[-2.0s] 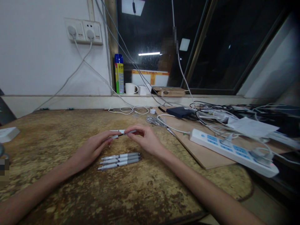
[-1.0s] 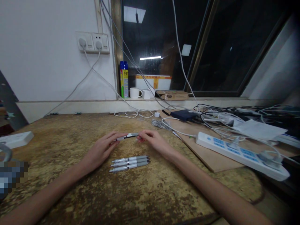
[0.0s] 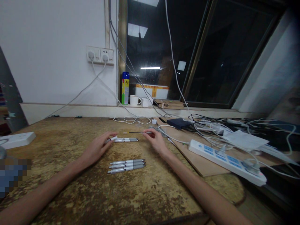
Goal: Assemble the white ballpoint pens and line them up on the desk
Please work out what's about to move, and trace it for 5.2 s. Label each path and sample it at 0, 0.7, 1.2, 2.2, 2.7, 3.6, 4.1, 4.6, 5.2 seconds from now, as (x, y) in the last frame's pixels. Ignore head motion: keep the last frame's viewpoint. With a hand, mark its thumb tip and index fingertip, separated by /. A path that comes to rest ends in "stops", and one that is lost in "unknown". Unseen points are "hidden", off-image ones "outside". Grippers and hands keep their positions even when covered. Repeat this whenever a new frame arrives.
white ballpoint pen: (113, 138) (114, 137) (113, 138) (114, 138) (114, 138) (119, 141) (120, 142) (119, 140) (122, 141)
grey pen tip with ink refill: (137, 133) (137, 131) (138, 132) (138, 133) (136, 135) (132, 140) (131, 141) (133, 138) (134, 140)
left hand: (114, 141)/(117, 135) (114, 140)/(117, 136) (114, 140)/(117, 136) (114, 140)/(118, 136) (115, 140)/(119, 136) (120, 143)/(123, 140) (120, 144)/(123, 141) (119, 142)/(122, 139) (121, 144)/(124, 141)
right hand: (144, 133)/(143, 132) (144, 131)/(143, 133) (145, 130)/(143, 136) (146, 130)/(143, 139) (144, 131)/(142, 139) (136, 138)/(136, 140) (137, 137)/(135, 143) (141, 135)/(139, 134) (135, 139)/(135, 137)

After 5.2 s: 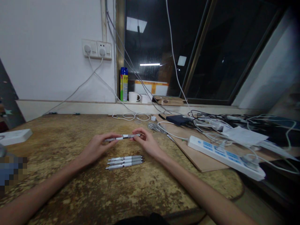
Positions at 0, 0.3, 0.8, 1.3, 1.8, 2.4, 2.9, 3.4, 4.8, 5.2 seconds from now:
white ballpoint pen: (120, 138) (121, 140) (122, 142) (123, 144) (123, 143) (123, 144) (123, 142) (122, 143) (146, 125) (148, 125)
left hand: (119, 141)/(122, 138) (121, 143)/(124, 139) (121, 145)/(125, 141) (122, 147)/(126, 142) (122, 146)/(126, 142) (122, 146)/(126, 142) (122, 145)/(125, 142) (121, 145)/(124, 142) (118, 132)/(121, 136) (117, 134)/(120, 137)
right hand: (133, 136)/(133, 134) (130, 140)/(129, 137) (130, 141)/(129, 136) (130, 139)/(127, 139) (129, 141)/(127, 140) (130, 141)/(127, 140) (130, 142)/(128, 138) (129, 144)/(127, 139) (155, 112)/(152, 117) (157, 112)/(155, 115)

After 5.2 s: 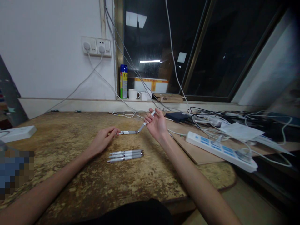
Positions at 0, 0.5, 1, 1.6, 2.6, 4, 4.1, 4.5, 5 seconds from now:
white ballpoint pen: (147, 121) (148, 120) (148, 120) (149, 120) (149, 120) (127, 134) (127, 133) (126, 137) (124, 147)
left hand: (118, 130)/(121, 133) (118, 130)/(120, 135) (119, 130)/(121, 135) (119, 131)/(121, 136) (119, 132)/(121, 137) (123, 134)/(124, 133) (122, 132)/(122, 132) (119, 139)/(120, 138) (116, 150)/(118, 149)
right hand: (155, 108)/(154, 111) (156, 108)/(153, 110) (156, 108)/(153, 110) (157, 107)/(154, 110) (156, 107)/(153, 110) (128, 132)/(128, 134) (132, 130)/(131, 133) (135, 136)/(137, 141) (135, 150)/(134, 149)

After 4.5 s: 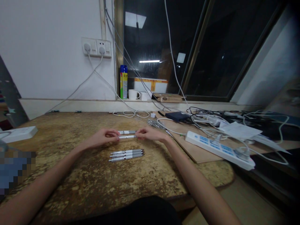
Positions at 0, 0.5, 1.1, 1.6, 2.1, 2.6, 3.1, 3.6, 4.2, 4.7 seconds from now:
white ballpoint pen: (127, 137) (124, 146) (126, 149) stops
left hand: (120, 139)/(120, 138) (117, 150)/(119, 149) (117, 146)/(119, 147) (104, 133)/(112, 131) (106, 133)/(112, 133) (110, 132)/(114, 131) (117, 136)/(119, 132) (118, 132)/(120, 131) (120, 134)/(122, 134) (119, 133)/(121, 134)
right hand: (135, 136)/(137, 140) (136, 150)/(135, 149) (135, 143)/(135, 145) (143, 131)/(140, 129) (138, 135)/(137, 133) (136, 132)/(137, 134) (136, 129)/(136, 135) (133, 134)/(132, 135) (135, 135)/(133, 135) (134, 136)/(133, 136)

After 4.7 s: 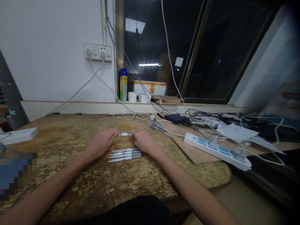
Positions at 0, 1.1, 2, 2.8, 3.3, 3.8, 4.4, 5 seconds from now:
white ballpoint pen: (124, 134) (124, 133) (123, 134) (123, 134) (122, 135) (122, 135) (121, 136) (117, 134)
left hand: (119, 134)/(120, 136) (120, 136)/(120, 140) (121, 137)/(122, 138) (120, 134)/(119, 140) (122, 136)/(124, 137) (122, 136)/(119, 145) (122, 135)/(122, 140) (120, 135)/(123, 133)
right hand: (134, 137)/(132, 137) (130, 137)/(131, 140) (131, 137)/(133, 138) (128, 133)/(127, 135) (125, 135)/(124, 136) (125, 138)/(124, 136) (128, 136)/(126, 136) (132, 130)/(131, 129)

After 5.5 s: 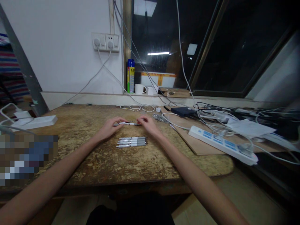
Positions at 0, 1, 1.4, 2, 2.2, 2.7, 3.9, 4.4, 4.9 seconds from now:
grey pen tip with ink refill: (134, 122) (137, 119) (138, 117) (137, 117) (137, 117) (137, 118) (136, 115) stops
left hand: (126, 124)/(128, 123) (124, 121)/(126, 119) (122, 120)/(124, 120) (121, 120)/(123, 119) (120, 120)/(123, 119) stops
right hand: (138, 119)/(137, 121) (138, 119)/(139, 122) (144, 115)/(143, 120) (142, 117)/(142, 120) (141, 118)/(141, 118) (141, 115)/(140, 121) (140, 116)/(139, 116) (140, 113)/(140, 117) (142, 112)/(141, 118)

